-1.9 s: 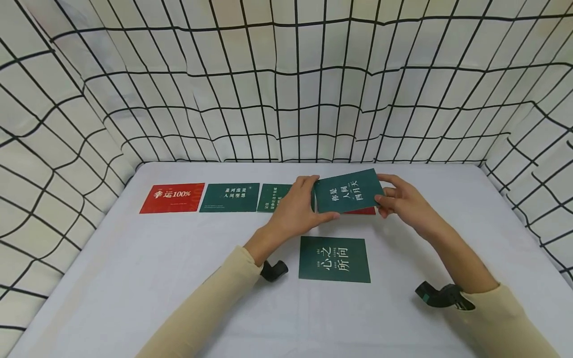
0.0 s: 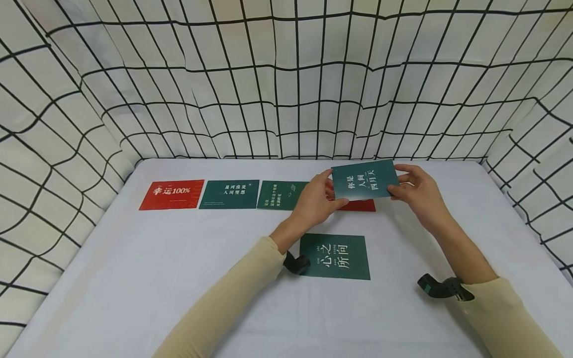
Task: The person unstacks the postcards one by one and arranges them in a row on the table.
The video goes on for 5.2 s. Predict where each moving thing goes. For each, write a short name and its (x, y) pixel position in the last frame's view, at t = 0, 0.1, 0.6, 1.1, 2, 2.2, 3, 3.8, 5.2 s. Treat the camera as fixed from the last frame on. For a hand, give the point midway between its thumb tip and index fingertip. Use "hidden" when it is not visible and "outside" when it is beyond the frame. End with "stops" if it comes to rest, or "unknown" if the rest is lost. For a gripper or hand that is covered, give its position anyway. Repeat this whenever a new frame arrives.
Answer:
teal postcard reading 你是人间四月天: (365, 180) (366, 179) (369, 179) (372, 179) (381, 179) (383, 180) (397, 182) (404, 191) (402, 196)
left hand: (328, 185) (329, 185) (332, 183) (336, 184) (342, 184) (344, 186) (358, 189) (367, 199) (369, 203)
right hand: (379, 175) (381, 175) (385, 173) (387, 174) (395, 174) (397, 175) (411, 177) (418, 185) (415, 188)

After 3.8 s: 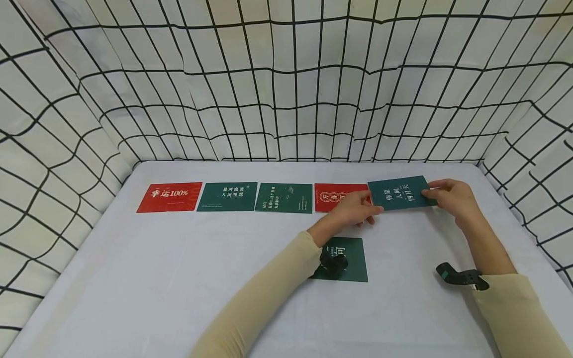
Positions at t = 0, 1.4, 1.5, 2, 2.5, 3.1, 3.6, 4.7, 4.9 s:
left hand: (365, 201) (367, 205) (367, 205) (356, 213) (345, 224) (330, 230) (324, 234) (314, 246) (313, 250)
right hand: (415, 187) (413, 190) (411, 187) (396, 183) (370, 196) (353, 210) (343, 221) (331, 250) (332, 253)

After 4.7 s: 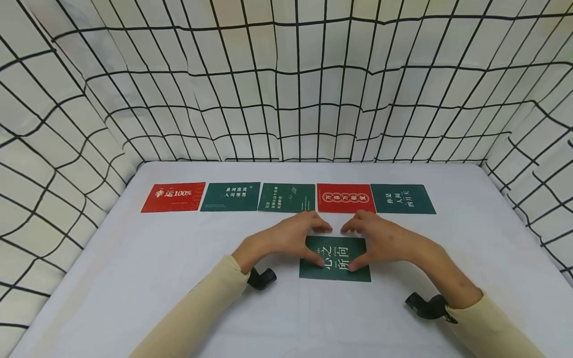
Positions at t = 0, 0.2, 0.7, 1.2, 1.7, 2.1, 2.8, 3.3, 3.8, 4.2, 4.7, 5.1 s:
green postcard reading 心之所向: (335, 259) (335, 259) (335, 259) (335, 258) (336, 260) (339, 252) (340, 234) (343, 214) (344, 208) (346, 204) (347, 196) (347, 193)
left hand: (317, 246) (316, 250) (315, 255) (316, 257) (315, 257) (315, 251) (312, 215) (309, 200) (311, 194) (312, 192) (312, 186) (312, 184)
right hand: (334, 250) (335, 253) (336, 257) (337, 258) (340, 258) (344, 247) (346, 228) (350, 210) (352, 201) (353, 198) (358, 189) (362, 184)

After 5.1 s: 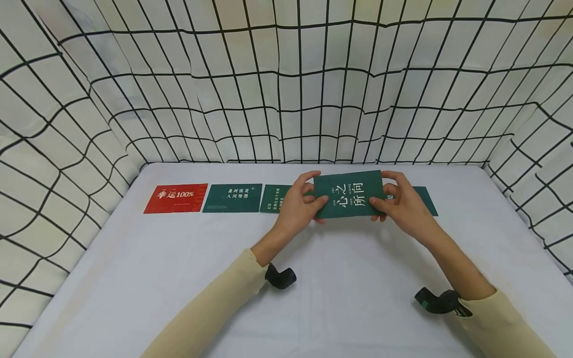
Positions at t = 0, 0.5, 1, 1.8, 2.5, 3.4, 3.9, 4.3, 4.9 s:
green postcard reading 心之所向: (349, 194) (353, 190) (357, 188) (370, 183) (388, 172) (402, 168) (409, 163) (418, 162) (427, 161)
left hand: (314, 185) (317, 182) (320, 181) (331, 175) (346, 181) (359, 177) (366, 174) (375, 172) (387, 172)
right hand: (363, 185) (368, 182) (368, 180) (380, 172) (399, 169) (412, 164) (423, 163) (432, 162) (441, 162)

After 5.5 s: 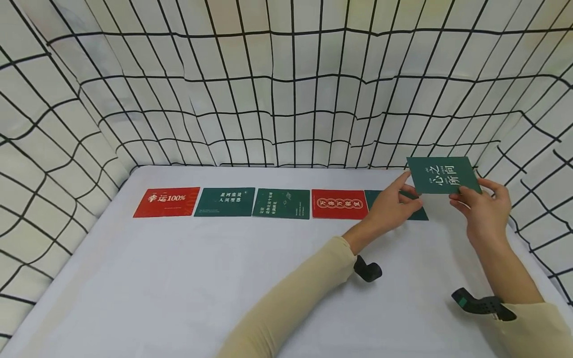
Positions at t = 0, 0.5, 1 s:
green postcard reading 心之所向: (443, 176) (447, 180) (456, 189)
left hand: (404, 184) (409, 191) (421, 203)
right hand: (457, 180) (460, 185) (468, 194)

